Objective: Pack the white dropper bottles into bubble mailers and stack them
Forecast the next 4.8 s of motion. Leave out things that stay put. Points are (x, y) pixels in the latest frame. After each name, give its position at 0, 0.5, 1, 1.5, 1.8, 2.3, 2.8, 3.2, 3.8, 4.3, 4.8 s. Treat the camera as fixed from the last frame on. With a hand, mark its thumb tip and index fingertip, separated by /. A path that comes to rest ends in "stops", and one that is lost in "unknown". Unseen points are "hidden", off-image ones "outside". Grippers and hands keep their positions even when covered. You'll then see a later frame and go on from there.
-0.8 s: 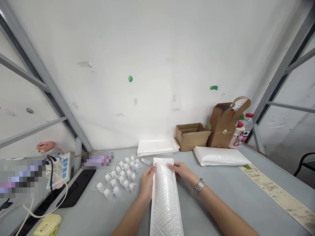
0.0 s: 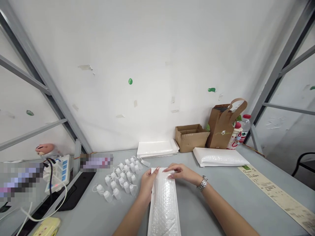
white bubble mailer: (164, 205) (198, 170) (221, 157) (222, 154) stops
white bubble mailer: (157, 147) (157, 147) (157, 147) (157, 147) (157, 147) (175, 145) (172, 164) (162, 138) (155, 148) stops
left hand: (160, 167)/(160, 169) (160, 166)/(164, 167) (161, 169)/(164, 169) (162, 170)/(165, 170) (162, 170)/(165, 170) (160, 167)/(164, 172) (154, 164)/(159, 170) (160, 166)/(162, 172) (163, 170)/(165, 173) stops
right hand: (169, 174)/(165, 171) (214, 156)/(213, 158) (210, 155)/(205, 152) (179, 151)/(181, 149) (173, 147)/(175, 150) (200, 130)/(198, 134) (193, 144)/(194, 150) (182, 142)/(183, 147) (165, 152)/(167, 148) (159, 155)/(157, 151) (158, 154)/(157, 150)

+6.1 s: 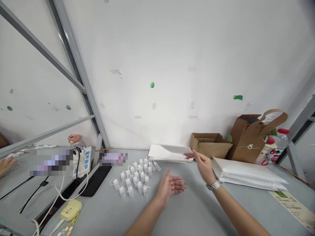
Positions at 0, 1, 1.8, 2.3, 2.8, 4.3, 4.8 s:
white bubble mailer: (171, 152) (188, 224) (187, 231) (185, 229) (185, 230) outside outside
white dropper bottle: (146, 191) (146, 191) (155, 186) (159, 180) (159, 179) (164, 179) (171, 188)
left hand: (170, 167)/(181, 179) (147, 196)/(142, 188) (154, 189)/(154, 186) (160, 186)/(162, 179) (165, 183)/(160, 177) (167, 184)/(165, 176) (173, 192)/(168, 180)
right hand: (193, 152)/(186, 153) (179, 182)/(187, 188) (178, 183)/(185, 189) (179, 182)/(187, 189) (181, 181)/(182, 190) (176, 191)/(182, 201) (177, 188)/(174, 183)

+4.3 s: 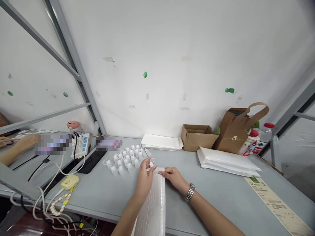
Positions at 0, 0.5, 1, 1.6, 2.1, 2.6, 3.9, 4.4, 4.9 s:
white bubble mailer: (152, 206) (166, 206) (167, 209) (162, 203) (158, 201) (153, 202) (163, 202) (164, 207) (163, 205)
white dropper bottle: (152, 163) (157, 170) (155, 175) (165, 170) (165, 167) hidden hidden hidden hidden
white dropper bottle: (114, 170) (114, 170) (114, 170) (114, 170) (114, 170) (114, 170) (114, 170) (153, 185) (157, 182)
left hand: (153, 166)/(152, 159) (158, 173)/(155, 163) (154, 180)/(154, 171) (156, 182)/(141, 169) (159, 184)/(157, 180) (155, 180)/(155, 179) (116, 171)/(111, 170) (157, 189)/(155, 192) (156, 190)/(151, 192)
right hand: (159, 172)/(164, 180) (161, 169)/(159, 166) (157, 174)/(158, 173) (163, 166)/(165, 164) (170, 163)/(168, 160) (162, 168)/(164, 174) (161, 173)/(159, 170) (154, 183)/(150, 182) (158, 173)/(160, 178)

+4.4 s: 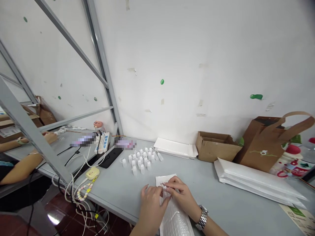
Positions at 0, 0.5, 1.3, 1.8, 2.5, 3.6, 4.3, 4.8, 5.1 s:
white bubble mailer: (175, 215) (174, 213) (167, 208) (166, 207) (171, 209) (171, 210) (169, 206) stops
white dropper bottle: (164, 189) (169, 187) (176, 177) hidden hidden hidden hidden hidden hidden
white dropper bottle: (135, 171) (135, 171) (135, 171) (135, 171) (134, 170) (173, 183) (178, 175) hidden hidden
left hand: (168, 195)/(166, 197) (167, 196)/(162, 197) (167, 183)/(166, 192) (164, 181)/(163, 190) (138, 173)/(130, 170) (163, 189)/(158, 195) (165, 185)/(162, 194) (165, 184)/(162, 193) (165, 183)/(161, 192)
right hand: (165, 187)/(162, 185) (170, 178)/(171, 183) (179, 170)/(179, 174) (169, 181)/(171, 186) (174, 180)/(173, 183) (176, 173)/(175, 179) (181, 169)/(180, 175) (174, 175)/(174, 181) (174, 178)/(172, 185)

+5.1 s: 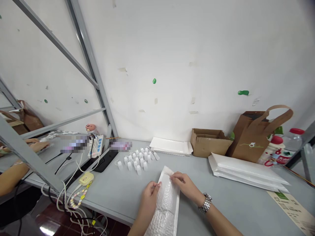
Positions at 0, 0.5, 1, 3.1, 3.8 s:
white bubble mailer: (166, 205) (167, 198) (164, 201) (249, 164) (246, 164)
left hand: (161, 182)/(158, 191) (164, 181)/(164, 183) (169, 189)/(168, 186) unknown
right hand: (170, 176)/(168, 184) (171, 173)/(174, 182) (177, 175)/(172, 174) (222, 165)/(220, 159) (191, 143)/(189, 149)

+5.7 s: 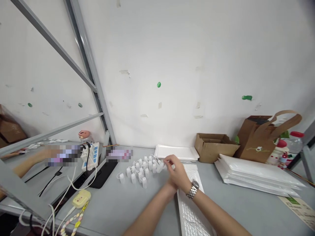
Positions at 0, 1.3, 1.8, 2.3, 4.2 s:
white bubble mailer: (194, 205) (186, 200) (188, 209) hidden hidden
right hand: (166, 160)/(164, 163) (194, 167)/(197, 175) (172, 165)/(169, 164) (164, 155)/(163, 157) (170, 155)/(168, 156)

